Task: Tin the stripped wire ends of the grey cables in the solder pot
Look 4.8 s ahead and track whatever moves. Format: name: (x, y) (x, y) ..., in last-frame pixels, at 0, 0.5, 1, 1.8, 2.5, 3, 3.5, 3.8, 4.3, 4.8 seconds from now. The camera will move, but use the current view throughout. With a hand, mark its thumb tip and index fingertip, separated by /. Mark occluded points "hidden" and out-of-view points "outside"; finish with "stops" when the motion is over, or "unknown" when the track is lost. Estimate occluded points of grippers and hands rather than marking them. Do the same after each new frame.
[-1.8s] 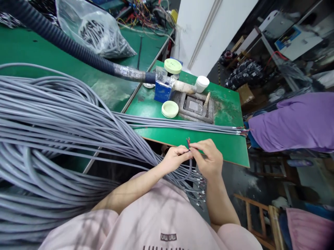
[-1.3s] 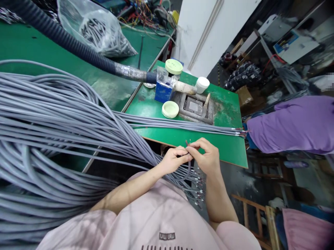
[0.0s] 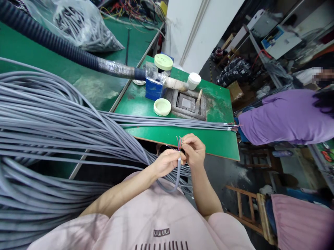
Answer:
grey cable with stripped wire ends: (178, 174) (176, 171) (175, 176) (176, 174) (176, 168) (179, 166) (179, 166) (179, 167) (176, 163) (179, 168)
left hand: (180, 153)/(184, 159) (180, 155)/(182, 162) (179, 158)/(181, 165) (178, 163)/(180, 165) (178, 154)/(179, 155) (182, 152)/(179, 155) (184, 153)/(178, 158) (183, 153)/(177, 157) (177, 147)/(177, 151) (182, 155)/(180, 157)
right hand: (183, 144)/(184, 145) (188, 138)/(190, 143) (177, 148)/(176, 150) (189, 137)/(191, 143) (184, 153)/(179, 150) (180, 148)/(178, 144) (175, 141)/(177, 142) (179, 140)/(180, 143) (183, 151)/(176, 148) (178, 137)/(179, 140)

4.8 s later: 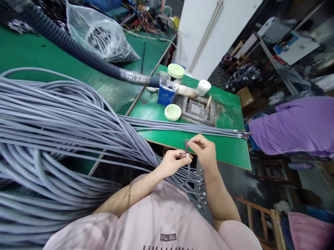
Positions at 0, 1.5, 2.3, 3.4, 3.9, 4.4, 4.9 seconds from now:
grey cable with stripped wire ends: (189, 172) (212, 122) (201, 115) (215, 109) (220, 112) (200, 173) (196, 180)
left hand: (193, 159)/(190, 161) (185, 151)/(186, 150) (183, 151)/(184, 150) (183, 151)/(185, 150) (184, 156)/(186, 155) (189, 151)/(196, 152) (190, 156)/(190, 165)
right hand: (188, 142)/(190, 145) (193, 99)/(190, 98) (179, 96)/(177, 99) (208, 95)/(206, 97) (211, 97)/(208, 98) (195, 165)/(191, 161) (192, 174)/(189, 173)

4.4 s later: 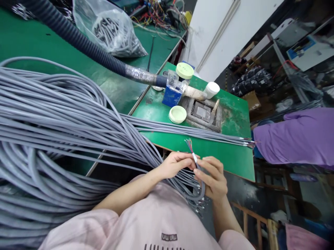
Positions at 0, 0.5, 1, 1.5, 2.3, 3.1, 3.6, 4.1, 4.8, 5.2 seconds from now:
grey cable with stripped wire ends: (202, 183) (197, 190) (196, 193) (192, 194) (215, 187) hidden hidden hidden hidden hidden
grey cable with stripped wire ends: hidden hidden hidden hidden hidden (227, 172) (192, 182) (189, 179) (195, 177) (195, 174)
left hand: (194, 161)/(200, 161) (194, 166)/(193, 175) (194, 168)/(193, 176) (190, 167)/(189, 176) (199, 150)/(198, 146) (198, 169)/(195, 168) (198, 170)/(195, 171) (189, 157)/(184, 158) stops
right hand: (198, 175)/(195, 172) (193, 184)/(192, 184) (193, 186)/(192, 186) (194, 189)/(188, 187) (228, 199)/(224, 190) (258, 168)/(248, 158) (189, 186)/(181, 186) (187, 177)/(179, 177) (189, 175)/(195, 161) (190, 173)/(190, 159)

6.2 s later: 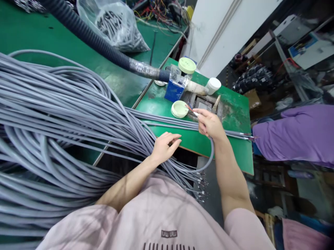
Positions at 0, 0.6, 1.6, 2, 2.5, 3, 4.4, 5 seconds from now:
grey cable with stripped wire ends: (212, 147) (207, 135) (222, 130) (221, 130) (227, 132) (194, 157) (193, 174) (192, 172)
left hand: (181, 140)/(183, 138) (180, 140)/(181, 139) (181, 141)/(182, 139) (181, 141)/(182, 139) (181, 141)/(182, 139) (188, 150)/(191, 150) (202, 160)/(195, 163) (201, 158)/(195, 161)
right hand: (196, 115)/(191, 112) (184, 108)/(181, 107) (208, 106)/(206, 106) (208, 107)/(205, 106) (213, 109)/(209, 107) (190, 154)/(188, 141) (199, 147)/(199, 150) (202, 149)/(202, 149)

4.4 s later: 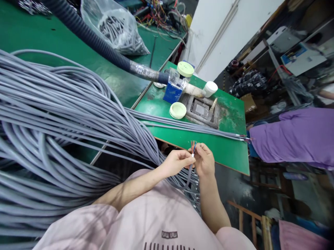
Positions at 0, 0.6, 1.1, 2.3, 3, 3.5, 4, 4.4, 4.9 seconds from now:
grey cable with stripped wire ends: (190, 174) (189, 172) (190, 173) (187, 173) (241, 151) (221, 125) (210, 121) stops
left hand: (199, 159)/(193, 162) (198, 157)/(192, 161) (200, 160)/(192, 162) (188, 140)/(187, 144) (178, 138)/(179, 136) (174, 136)/(175, 135) stops
right hand: (197, 146)/(196, 150) (199, 149)/(199, 149) (196, 147)/(196, 150) (181, 157)/(180, 151) (227, 130)/(222, 125) (201, 104)/(196, 100) (187, 101)/(184, 99) (183, 103)/(180, 101) (186, 102)/(184, 100)

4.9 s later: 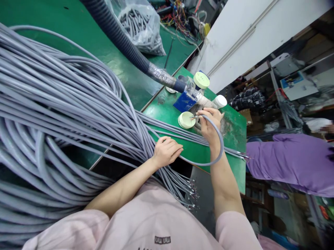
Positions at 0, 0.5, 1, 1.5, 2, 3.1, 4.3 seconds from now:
grey cable with stripped wire ends: (221, 140) (236, 139) (230, 136) (229, 136) (248, 145) (201, 190) (203, 192)
left hand: (181, 149)/(182, 147) (182, 149)/(183, 147) (182, 148)/(183, 147) (182, 148)/(183, 147) (182, 149)/(183, 147) (209, 168)/(199, 172) (210, 177)/(202, 181)
right hand: (201, 116)/(198, 113) (227, 121)/(224, 118) (222, 119)/(219, 117) (221, 119)/(219, 116) (235, 127)/(231, 122) (206, 176)/(201, 173) (205, 181)/(195, 196)

